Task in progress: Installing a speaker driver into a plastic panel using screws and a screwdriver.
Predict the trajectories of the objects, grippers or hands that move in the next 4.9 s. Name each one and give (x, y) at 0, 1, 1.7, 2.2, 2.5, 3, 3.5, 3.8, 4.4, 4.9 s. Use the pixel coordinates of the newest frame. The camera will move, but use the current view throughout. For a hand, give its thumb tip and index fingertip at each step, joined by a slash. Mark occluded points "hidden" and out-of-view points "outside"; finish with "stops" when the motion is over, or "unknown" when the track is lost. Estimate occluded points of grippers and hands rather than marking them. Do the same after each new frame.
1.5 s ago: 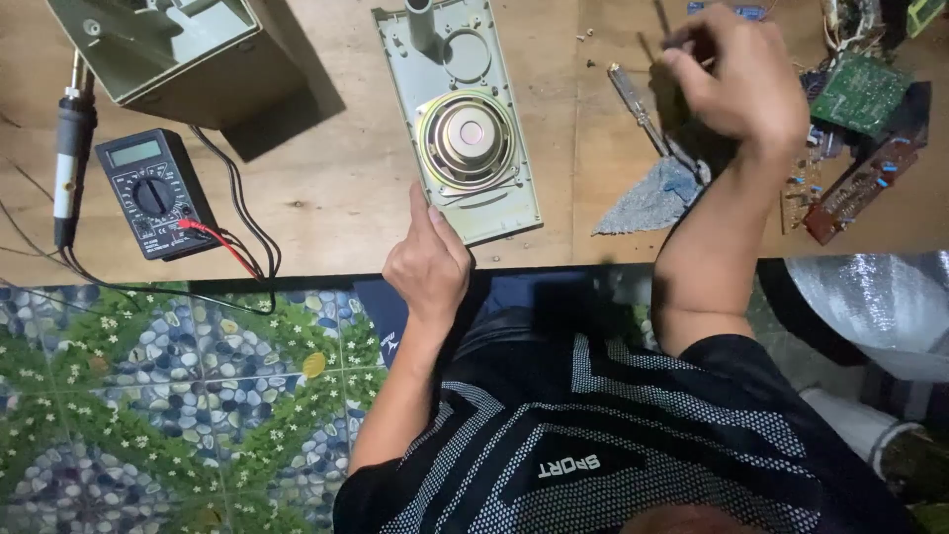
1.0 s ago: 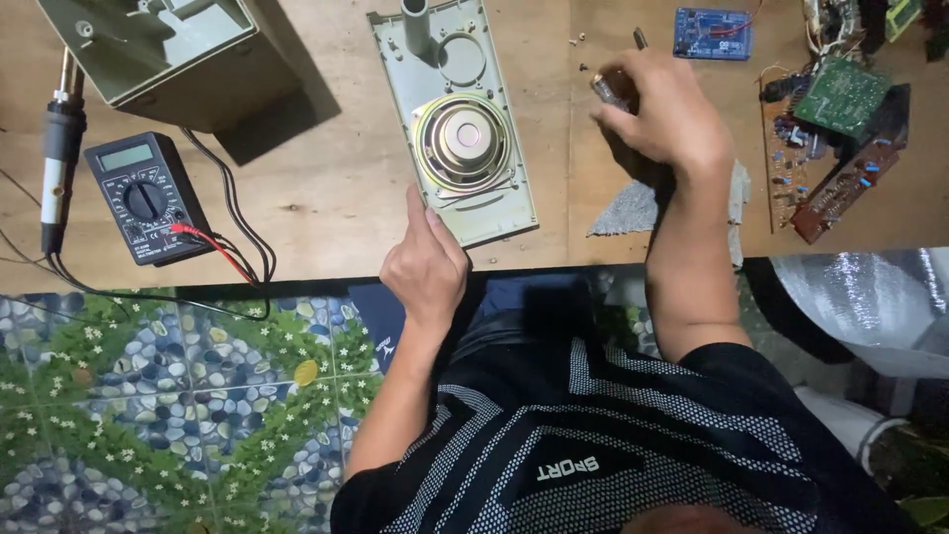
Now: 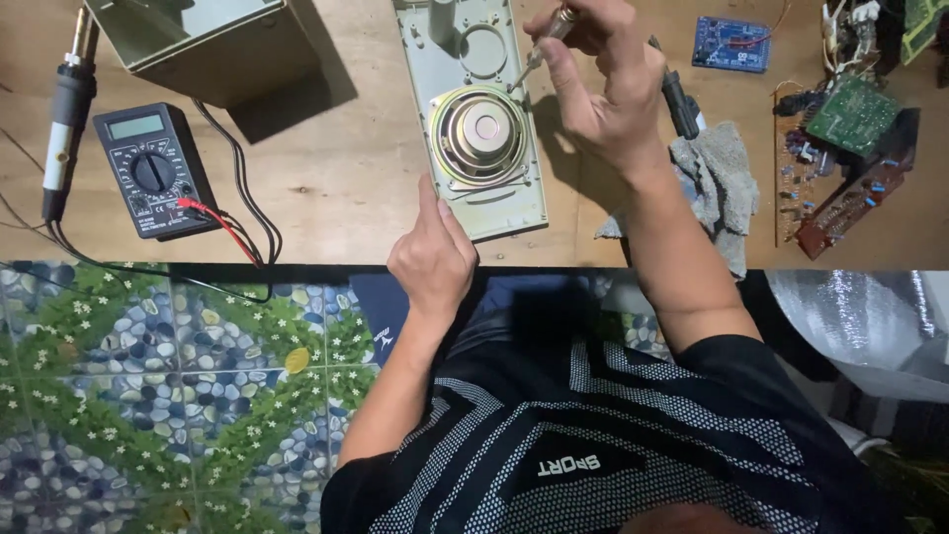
clear-handled tester screwdriver: (543, 44) (537, 49) (532, 52) (528, 52) (516, 45) (527, 39) (532, 51) (535, 59) (519, 61) (519, 66)
right hand: (540, 40)/outside (534, 40)/(557, 1) (527, 42)/(551, 6) (516, 39)/outside (510, 24)/(518, 19) (516, 27)/(539, 13) (525, 49)/(531, 32) (532, 56)/(534, 29) (519, 59)/(538, 38) (529, 58)/(521, 37)

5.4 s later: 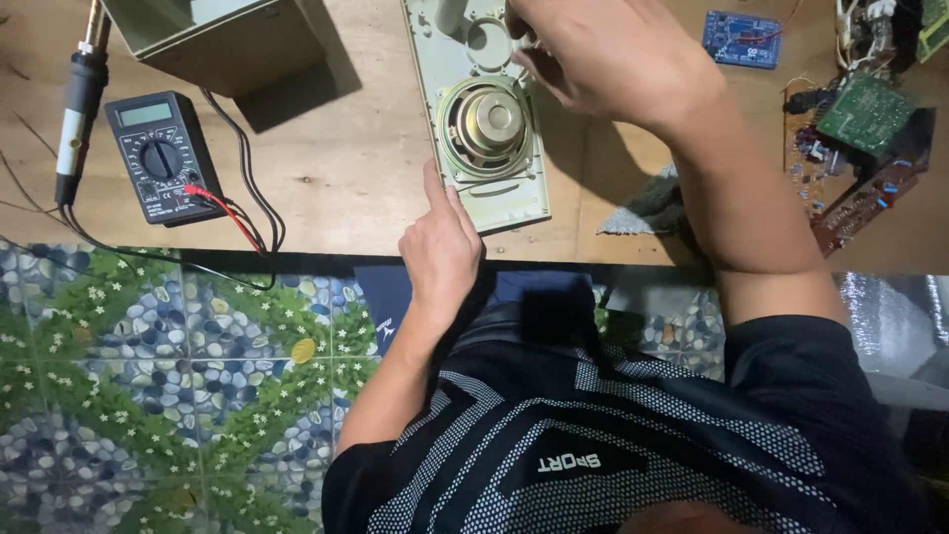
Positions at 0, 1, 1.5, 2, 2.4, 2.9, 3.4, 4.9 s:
clear-handled tester screwdriver: (526, 46) (538, 52) (536, 58) (537, 58) (537, 56) (543, 56) (540, 49) (546, 58)

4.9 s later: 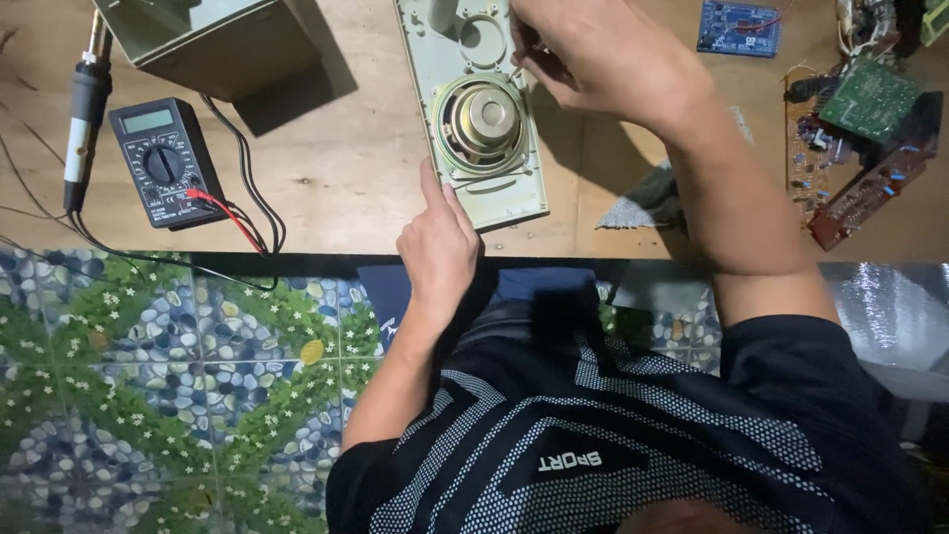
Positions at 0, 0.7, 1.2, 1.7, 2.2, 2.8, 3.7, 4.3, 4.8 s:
clear-handled tester screwdriver: (531, 53) (665, 74) (653, 106) (644, 118) (616, 102) stops
small metal screw: hidden hidden hidden hidden hidden hidden (514, 142) (446, 178) (449, 147)
right hand: (528, 53)/(528, 36) (679, 1)/(679, 1) (634, 91)/(644, 59) (643, 77)/(656, 53) (676, 7)/(692, 5) outside (530, 146)/(519, 135) (462, 174)/(442, 170) (468, 145)/(453, 136)

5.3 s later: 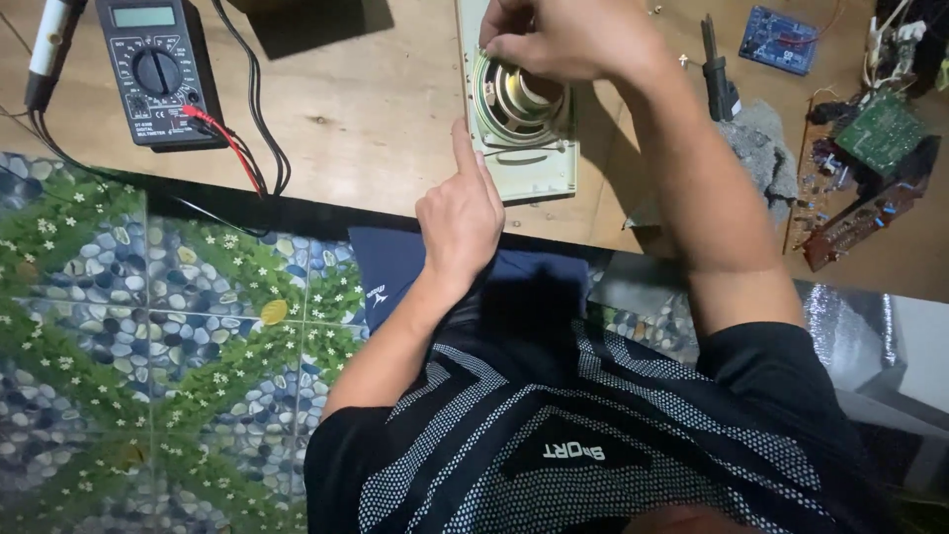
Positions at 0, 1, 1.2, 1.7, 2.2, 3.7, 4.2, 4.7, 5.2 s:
clear-handled tester screwdriver: (684, 67) (684, 67) (684, 67) (684, 67) (684, 67) (684, 67) (684, 67) (689, 106) outside
right hand: (499, 45)/(494, 43) (489, 41)/(480, 34) (489, 38)/(483, 38) (488, 36)/(488, 27) (494, 28)/(503, 28) (628, 122)/(637, 98) (692, 122)/(710, 100) (690, 70)/(711, 15) outside

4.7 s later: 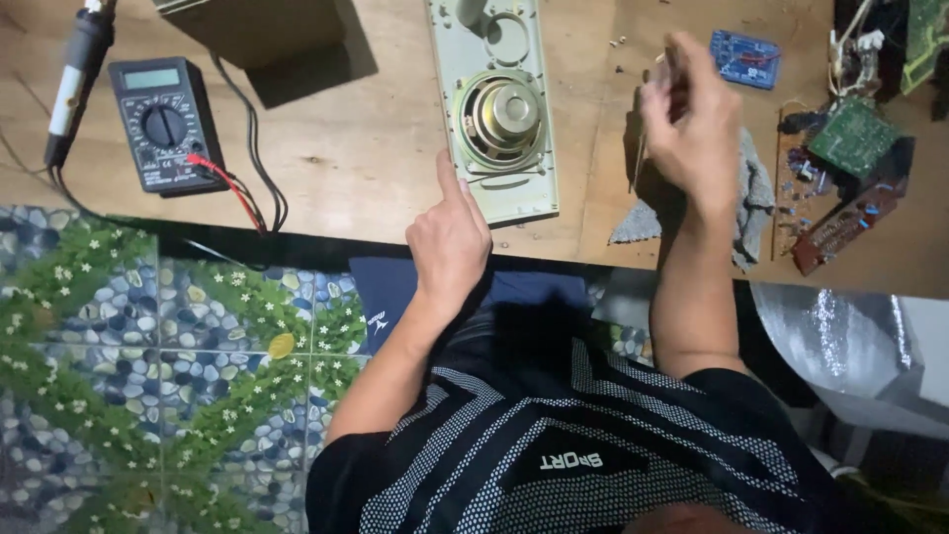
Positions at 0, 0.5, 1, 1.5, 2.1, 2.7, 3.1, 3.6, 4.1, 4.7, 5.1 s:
clear-handled tester screwdriver: (648, 119) (445, 35) (381, 60) (398, 56) (399, 57) (406, 55) (402, 56) (411, 49) (427, 37) stops
left hand: (465, 188)/(435, 150) (467, 187)/(436, 146) (465, 186)/(437, 149) (464, 187)/(436, 149) (463, 187)/(435, 149) (462, 187)/(435, 148) (463, 188)/(434, 149) (461, 189)/(434, 150) (461, 188)/(433, 149) (442, 144)/(409, 107) (451, 155)/(435, 107)
right hand: (654, 87)/(668, 36) outside (483, 0)/outside (469, 21)/outside (467, 18)/outside (466, 27)/outside (465, 28)/outside (466, 31)/outside (464, 42)/outside (456, 48)/outside (461, 39)/outside

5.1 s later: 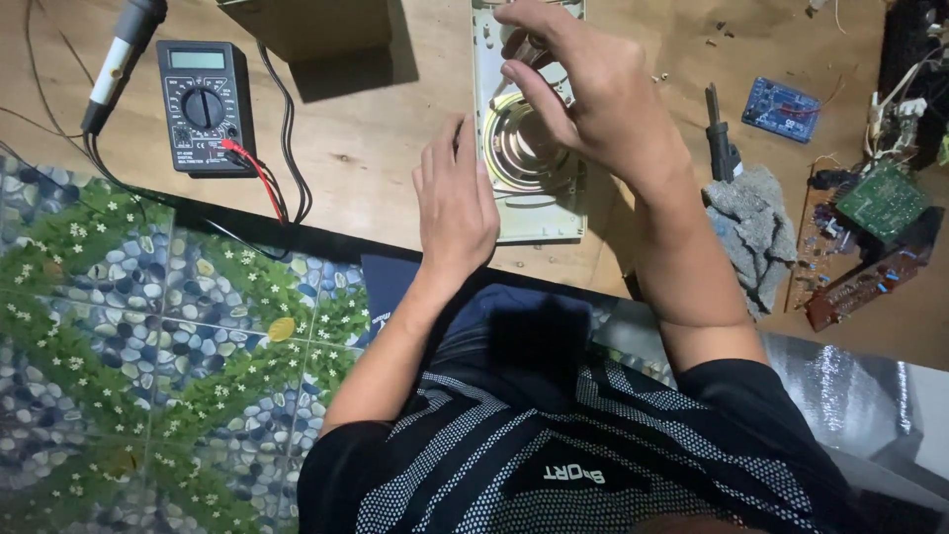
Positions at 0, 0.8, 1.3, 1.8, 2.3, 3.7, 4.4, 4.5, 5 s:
clear-handled tester screwdriver: (517, 62) (513, 61) (512, 63) (512, 66) (507, 68) (522, 33) (515, 8) (514, 7) outside
left hand: (482, 169)/(473, 121) (486, 170)/(469, 120) (484, 170)/(468, 120) (482, 169)/(467, 120) (480, 169)/(465, 119) (481, 134)/(473, 82) (488, 133)/(477, 80) stops
right hand: (512, 60)/(508, 8) (504, 71)/(499, 17) (506, 74)/(492, 9) (496, 68)/(489, 4) (497, 73)/(484, 16) (485, 12)/outside (492, 12)/outside (496, 12)/outside outside

